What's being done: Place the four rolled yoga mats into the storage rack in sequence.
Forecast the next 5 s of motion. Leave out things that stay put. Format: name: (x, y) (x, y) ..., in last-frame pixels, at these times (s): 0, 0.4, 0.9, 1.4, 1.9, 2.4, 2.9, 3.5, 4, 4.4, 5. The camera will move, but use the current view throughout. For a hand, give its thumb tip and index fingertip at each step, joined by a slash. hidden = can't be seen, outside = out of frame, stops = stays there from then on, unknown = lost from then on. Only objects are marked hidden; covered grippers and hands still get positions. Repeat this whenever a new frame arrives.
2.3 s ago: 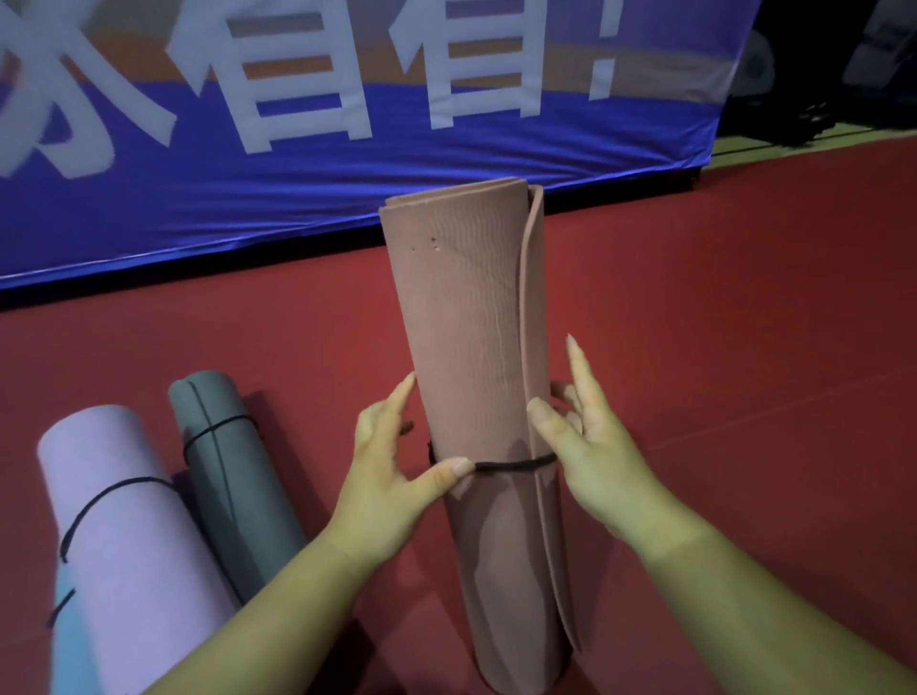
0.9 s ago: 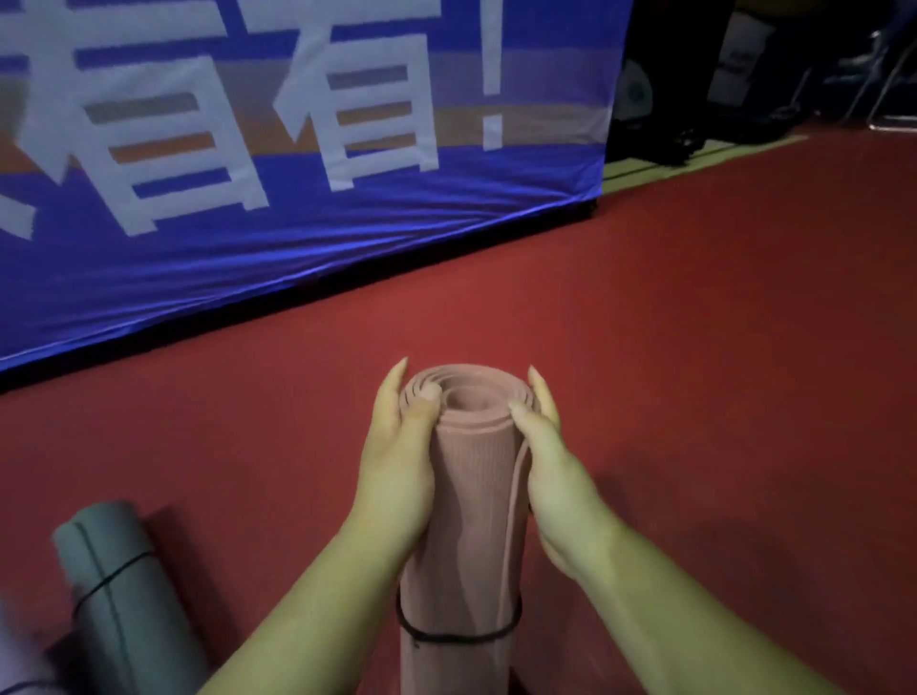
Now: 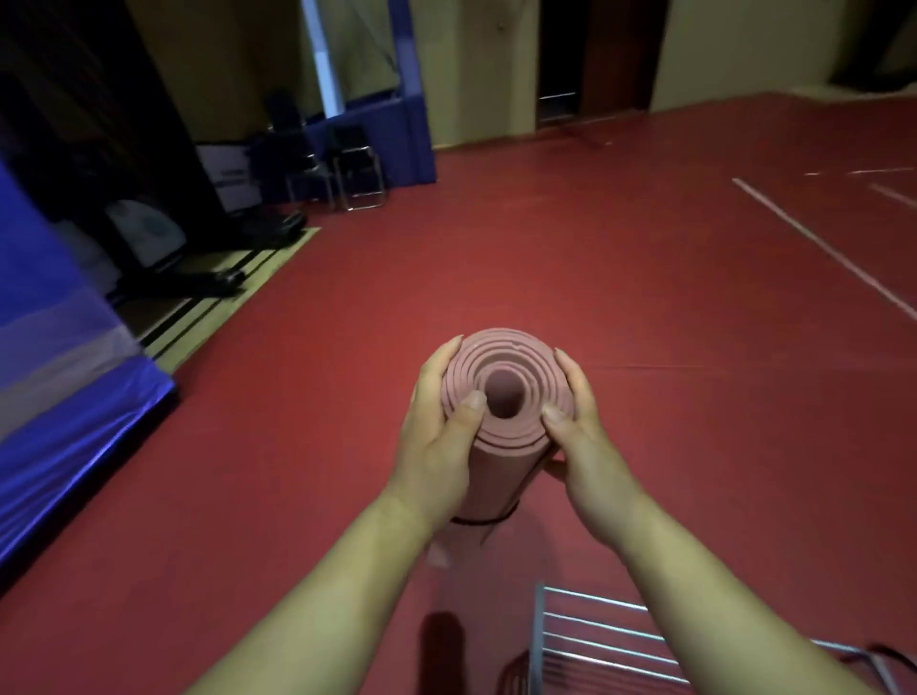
pink rolled yoga mat: (499, 433) (639, 463) (712, 518) (665, 564) (598, 590) (582, 626) (575, 665) (584, 678) (592, 658) stops
left hand: (481, 391)/(461, 339) (632, 355)/(627, 300) (723, 399)/(707, 350) (665, 485)/(646, 443) (592, 559)/(567, 517) (567, 614)/(557, 566) (550, 640)/(543, 575) (518, 654)/(488, 617) outside outside unknown
right hand: (538, 410)/(546, 349) (732, 369)/(739, 305) (846, 407)/(829, 354) (733, 491)/(718, 444) (631, 574)/(633, 522) (593, 612)/(597, 560) (589, 667)/(585, 587) (568, 658)/(563, 587) outside/(439, 659) outside outside

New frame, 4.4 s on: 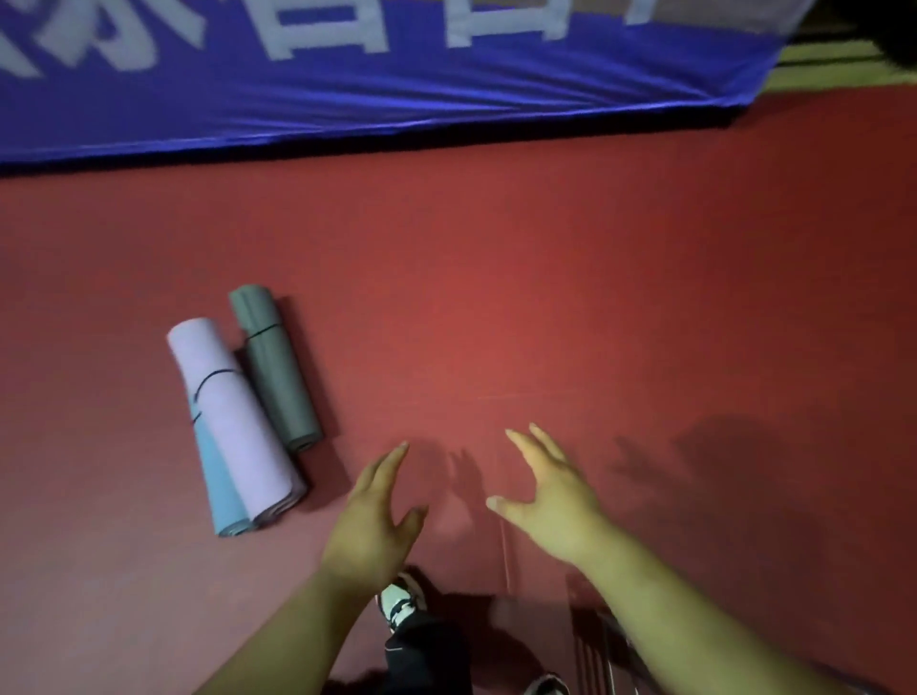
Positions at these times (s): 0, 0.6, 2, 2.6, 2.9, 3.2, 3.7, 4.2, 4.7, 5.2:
lavender rolled yoga mat: (236, 423) (236, 423) (195, 345) (385, 189) (897, 168) hidden hidden hidden hidden outside
left hand: (420, 512)/(403, 446) (196, 443)/(173, 405) (136, 319)/(149, 311) (312, 102)/(298, 7) outside unknown
right hand: (489, 498)/(508, 424) (263, 407)/(278, 362) (171, 318)/(175, 310) (402, 105)/(445, 75) outside unknown

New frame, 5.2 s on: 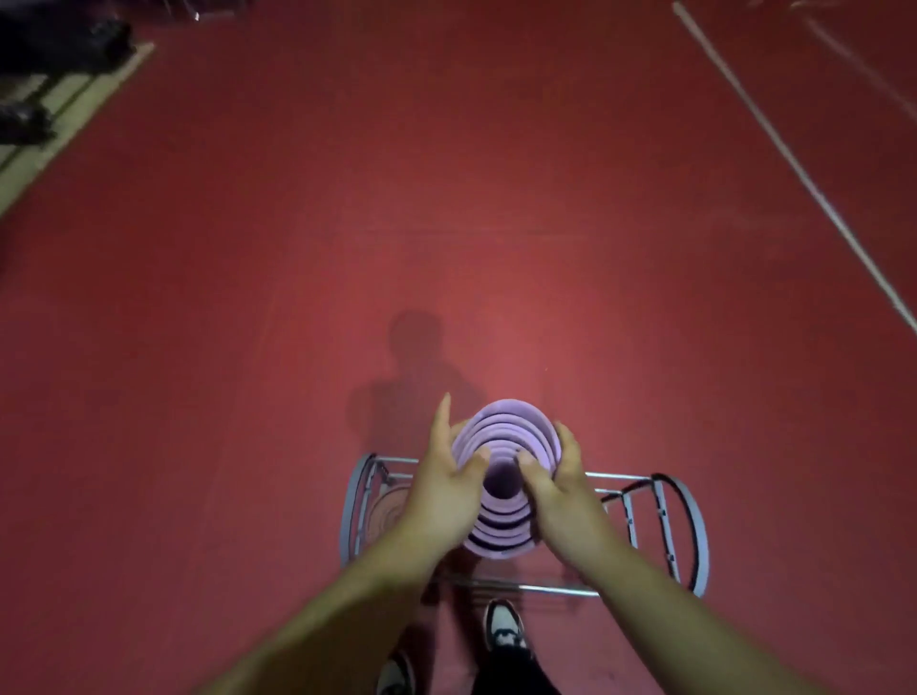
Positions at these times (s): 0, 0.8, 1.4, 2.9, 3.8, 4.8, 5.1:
lavender rolled yoga mat: (503, 479) (474, 527) (464, 528) (483, 512) stops
left hand: (479, 455)/(446, 398) (447, 506)/(432, 460) (434, 510)/(400, 467) outside outside outside outside
right hand: (522, 452)/(545, 419) (486, 512)/(486, 458) (461, 566)/(455, 463) outside/(2, 671) outside outside outside

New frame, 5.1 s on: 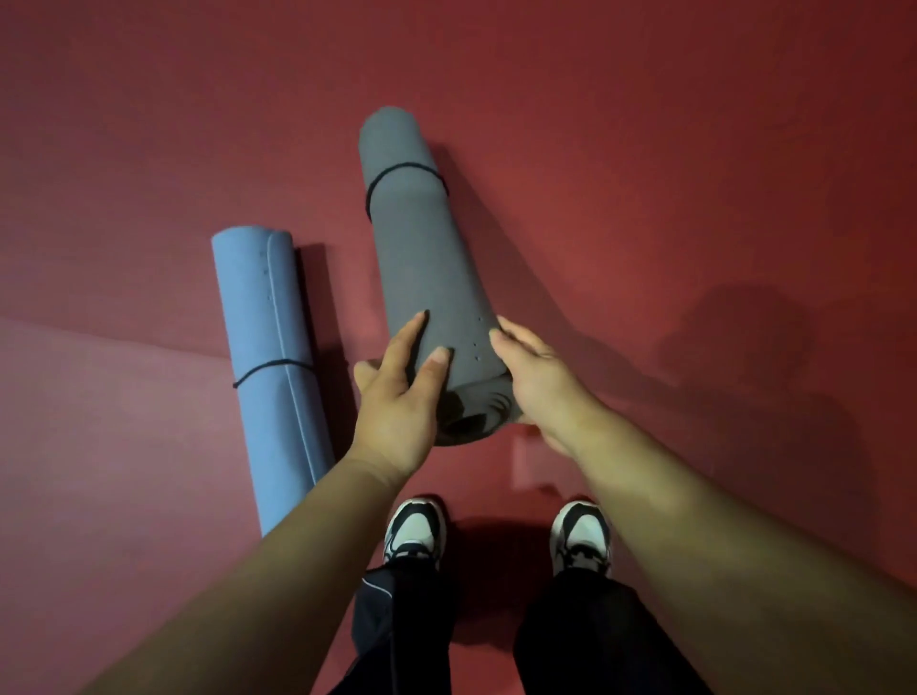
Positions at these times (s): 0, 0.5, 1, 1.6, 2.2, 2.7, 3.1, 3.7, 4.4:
dark gray rolled yoga mat: (430, 272) (494, 352) hidden hidden hidden hidden hidden hidden hidden
left hand: (441, 348)/(424, 306) (455, 229)/(425, 219) unknown
right hand: (482, 330)/(483, 317) (593, 207)/(555, 258) unknown

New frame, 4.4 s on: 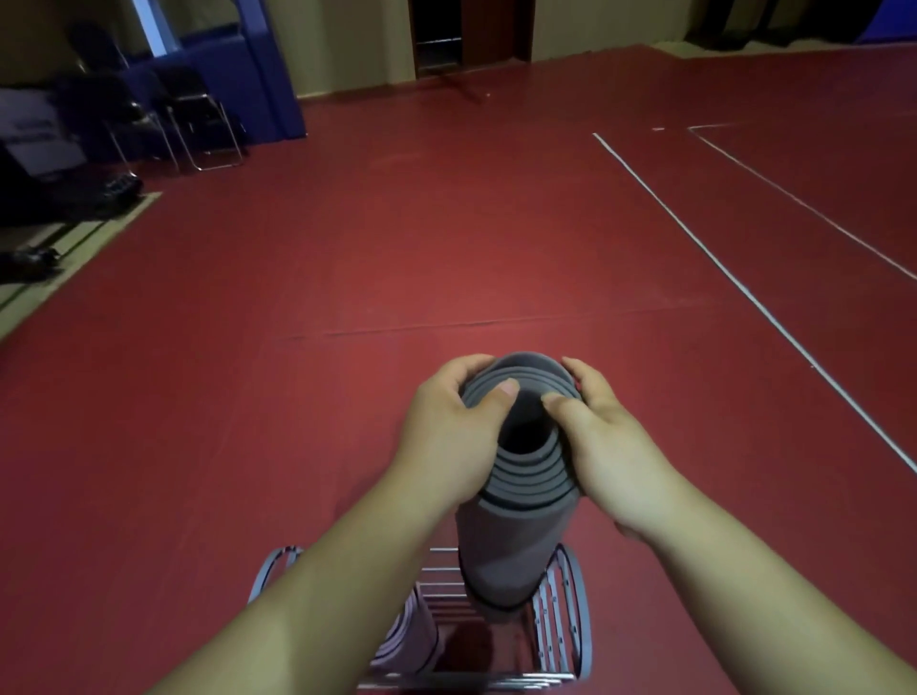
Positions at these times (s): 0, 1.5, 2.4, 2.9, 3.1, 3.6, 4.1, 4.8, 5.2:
dark gray rolled yoga mat: (516, 490) (460, 575) (468, 577) (463, 573) (451, 570) (355, 621) hidden hidden hidden
left hand: (506, 380)/(500, 359) (459, 559)/(448, 533) (460, 564)/(448, 534) (445, 570)/(430, 539) (413, 570)/(398, 541) (168, 612)/(138, 581) outside unknown
right hand: (549, 393)/(553, 353) (473, 565)/(480, 532) (482, 574)/(484, 540) (474, 571)/(482, 540) (455, 559)/(470, 522) (227, 567)/(237, 517) outside outside unknown

